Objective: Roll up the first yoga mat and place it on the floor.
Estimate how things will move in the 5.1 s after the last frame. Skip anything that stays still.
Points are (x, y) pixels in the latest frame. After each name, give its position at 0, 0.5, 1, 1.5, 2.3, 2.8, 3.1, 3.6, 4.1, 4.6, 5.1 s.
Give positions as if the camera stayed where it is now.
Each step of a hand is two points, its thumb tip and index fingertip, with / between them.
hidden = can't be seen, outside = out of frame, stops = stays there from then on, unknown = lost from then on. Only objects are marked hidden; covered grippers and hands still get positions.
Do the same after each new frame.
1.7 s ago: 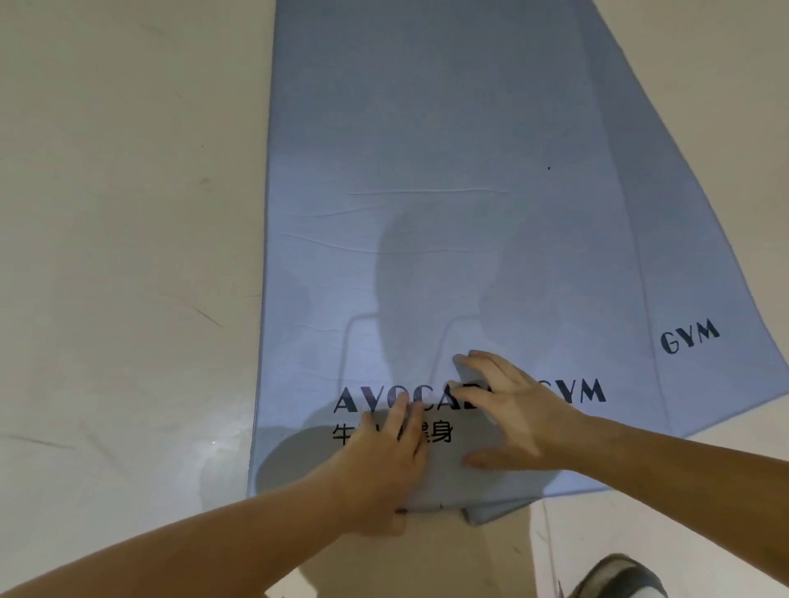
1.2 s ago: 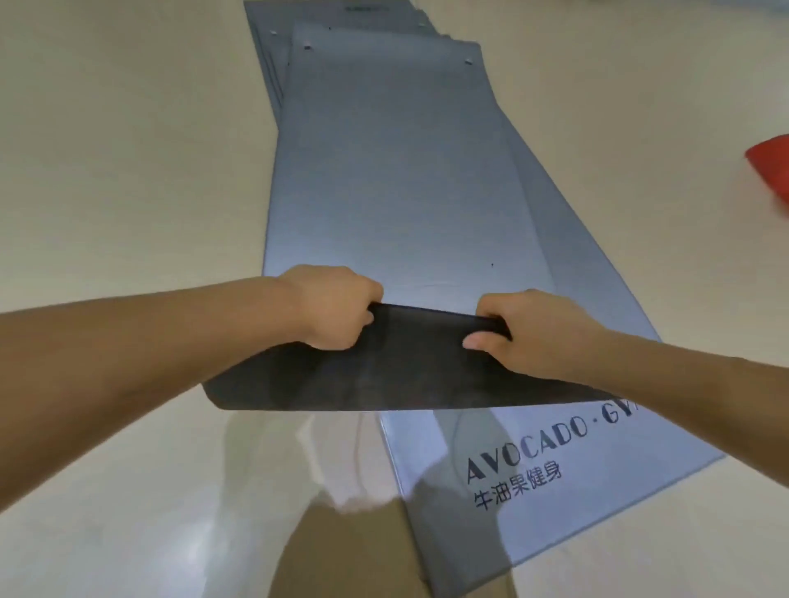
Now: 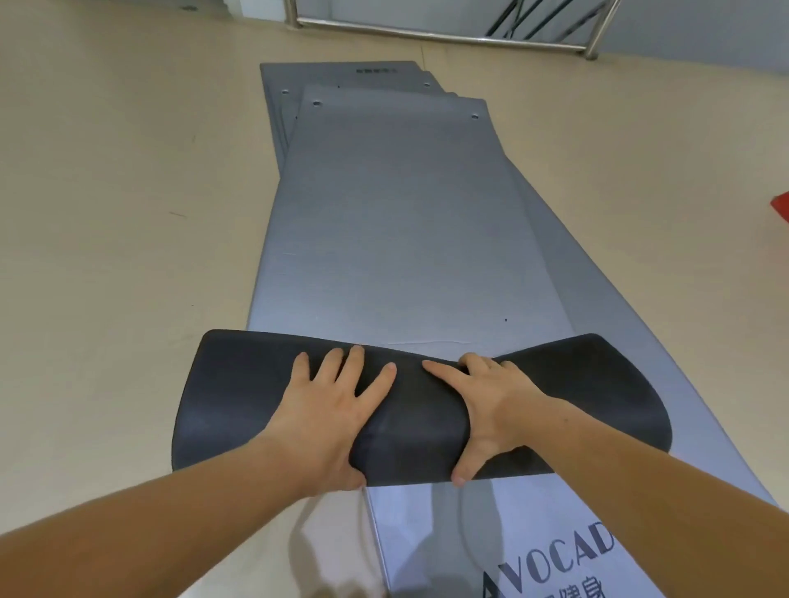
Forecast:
blue-grey yoga mat with black underside: (404, 265) (402, 279) (405, 300) (401, 323) (403, 315) (405, 344) (411, 348) (408, 332) (409, 331) (420, 390) (424, 371)
left hand: (376, 466)/(393, 357) (367, 481)/(393, 381) (350, 523)/(387, 456) (347, 529)/(369, 413) (336, 506)/(363, 384) (332, 524)/(365, 434) (334, 509)/(365, 404) (328, 480)/(350, 377) (321, 459)/(350, 373) (328, 527)/(373, 436) (323, 489)/(341, 367)
right hand: (454, 479)/(428, 358) (445, 487)/(436, 373) (479, 525)/(445, 447) (449, 524)/(419, 441) (439, 507)/(412, 379) (442, 517)/(404, 403) (442, 545)/(410, 402) (438, 466)/(404, 360) (427, 458)/(412, 357) (463, 527)/(428, 420) (425, 405)/(411, 344)

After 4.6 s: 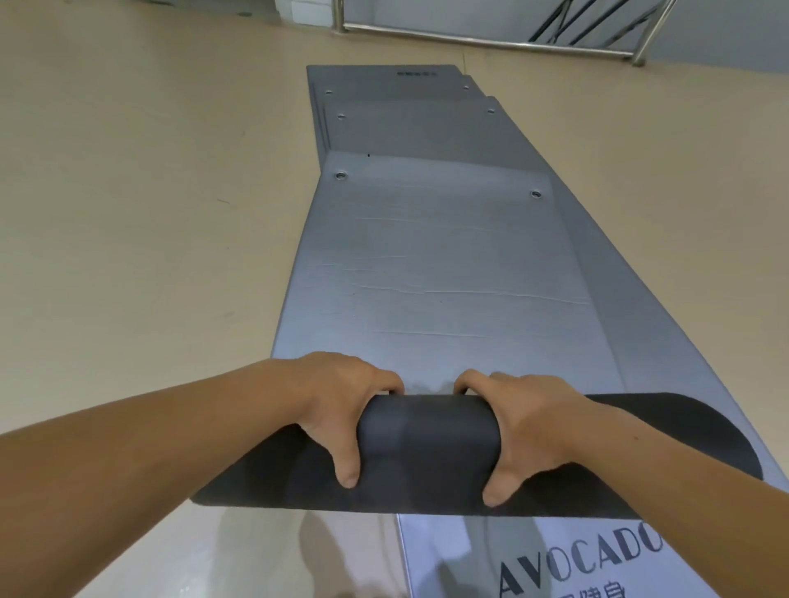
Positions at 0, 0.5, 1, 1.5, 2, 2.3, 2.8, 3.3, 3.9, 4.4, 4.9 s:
blue-grey yoga mat with black underside: (444, 382) (437, 360) (441, 380) (450, 408) (459, 374) (458, 351) (458, 411) (431, 373) (420, 358) (410, 350) (392, 298)
left hand: (356, 488)/(401, 411) (349, 459)/(373, 345) (337, 450)/(376, 357) (354, 441)/(391, 359) (374, 437)/(403, 338) (377, 404)/(403, 315) (402, 455)/(411, 384) (363, 489)/(364, 357) (359, 435)/(359, 368) (325, 379)/(312, 318) (289, 421)/(288, 310)
right hand: (486, 503)/(455, 400) (453, 386)/(442, 328) (456, 462)/(445, 359) (470, 512)/(460, 365) (476, 414)/(458, 320) (465, 383)/(469, 322) (497, 504)/(486, 366) (441, 389)/(426, 302) (421, 417)/(402, 309) (373, 371)/(376, 299) (316, 351)/(338, 291)

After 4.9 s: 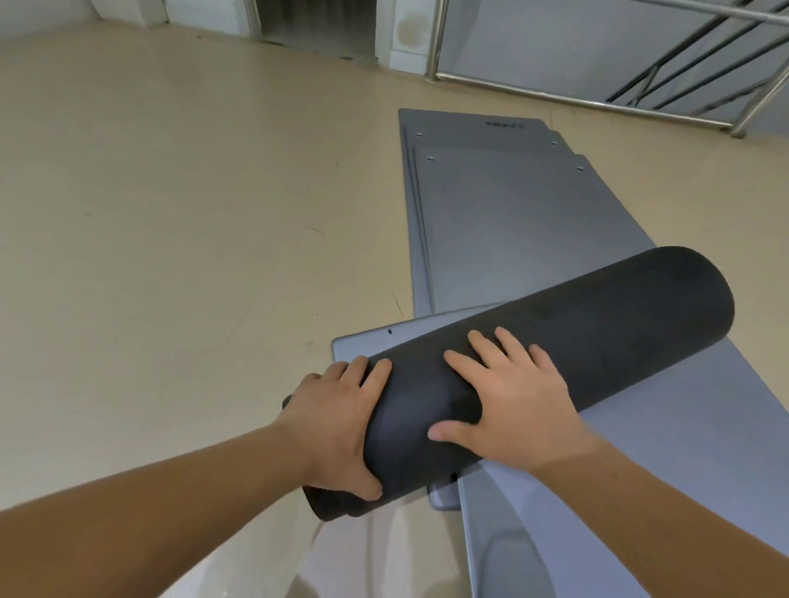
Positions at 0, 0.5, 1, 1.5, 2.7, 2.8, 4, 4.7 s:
blue-grey yoga mat with black underside: (512, 370) (469, 350) (419, 328) (374, 314) outside outside outside outside
left hand: (387, 488)/(392, 361) (425, 489)/(397, 415) (342, 425)/(341, 367) (363, 431)/(316, 383) (13, 519)/outside outside outside outside
right hand: (427, 416)/(446, 350) (467, 404)/(515, 336) (416, 360)/(432, 313) (373, 346)/(427, 310) (29, 458)/(70, 388) outside outside outside

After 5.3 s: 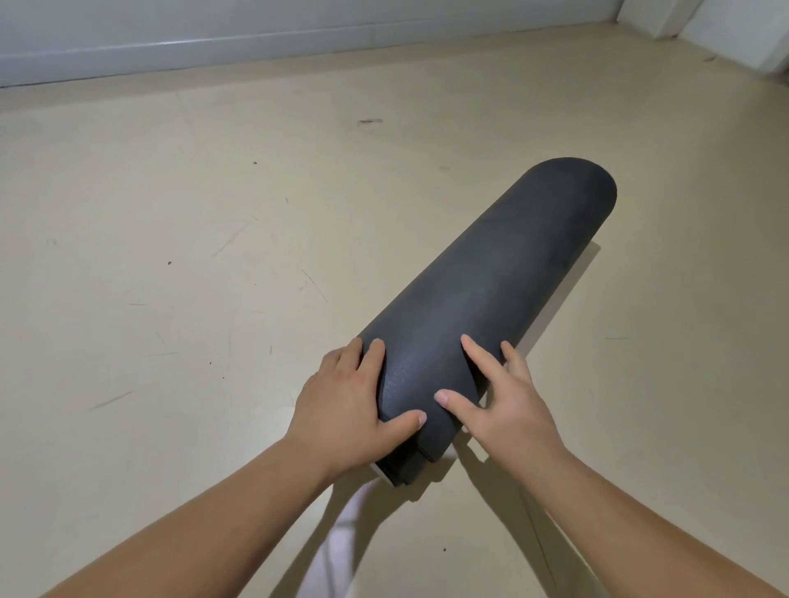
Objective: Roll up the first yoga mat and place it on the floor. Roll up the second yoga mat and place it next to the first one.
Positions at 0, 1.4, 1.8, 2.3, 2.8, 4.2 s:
blue-grey yoga mat with black underside: (487, 290) (455, 275) (510, 308) hidden hidden hidden
left hand: (425, 411)/(388, 341) (417, 375)/(396, 320) (701, 526)/(698, 452) unknown
right hand: (438, 392)/(462, 333) (431, 344)/(442, 308) (721, 530)/(710, 509) unknown

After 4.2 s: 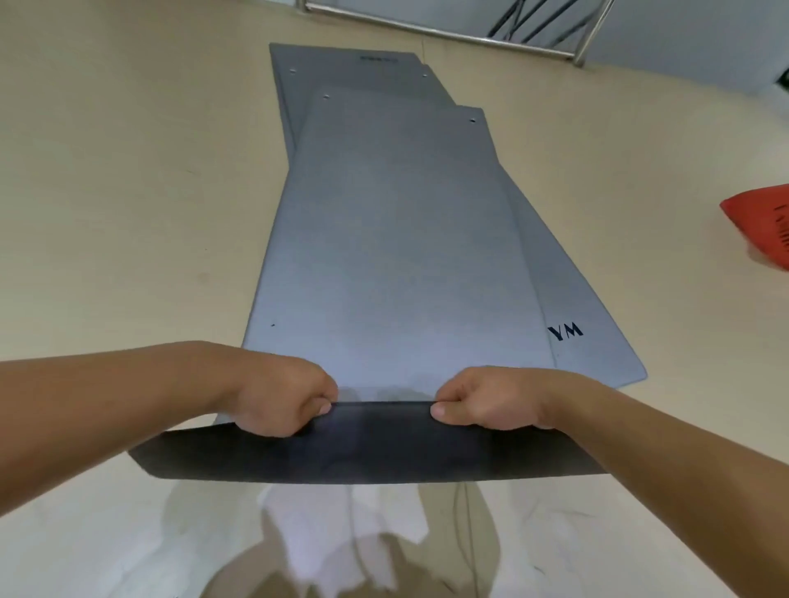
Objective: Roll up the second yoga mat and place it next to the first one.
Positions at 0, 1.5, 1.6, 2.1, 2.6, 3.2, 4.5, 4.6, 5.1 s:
blue-grey yoga mat with black underside: (397, 271) (401, 257) (399, 263) (396, 279) (398, 279) (400, 272) (383, 313) (384, 309) (382, 305)
left hand: (328, 400)/(310, 420) (362, 409)/(383, 324) (361, 411)/(383, 329) (346, 450)/(371, 401) (356, 378)/(357, 332) (341, 398)/(365, 323) (340, 431)/(354, 347) (339, 417)/(351, 343) (343, 351)/(337, 316)
right hand: (433, 404)/(458, 432) (417, 419)/(418, 321) (418, 423)/(418, 328) (436, 455)/(418, 402) (421, 389)/(419, 343) (417, 406)/(416, 322) (411, 346)/(412, 310) (401, 343)/(406, 327) (387, 347)/(390, 284)

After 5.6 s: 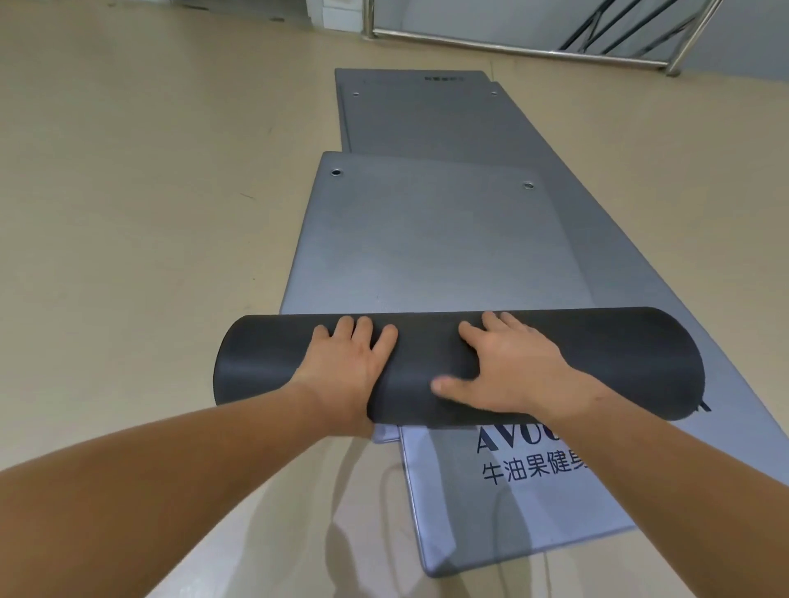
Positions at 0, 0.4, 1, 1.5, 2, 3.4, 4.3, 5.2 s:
blue-grey yoga mat with black underside: (438, 333) (437, 355) (429, 446) (431, 401) (420, 371) (421, 411) (381, 343) (226, 330)
left hand: (387, 424)/(387, 328) (377, 446)/(389, 372) (352, 429)/(345, 377) (357, 503)/(353, 375) (354, 406)/(339, 356) (335, 439)/(301, 369) (297, 463)/(288, 370) (151, 435)/(177, 395)
right hand: (438, 376)/(462, 328) (469, 452)/(469, 358) (457, 415)/(469, 378) (398, 423)/(414, 361) (411, 423)/(395, 314) (361, 387)/(382, 352) (369, 348)/(402, 307) (191, 380)/(286, 331)

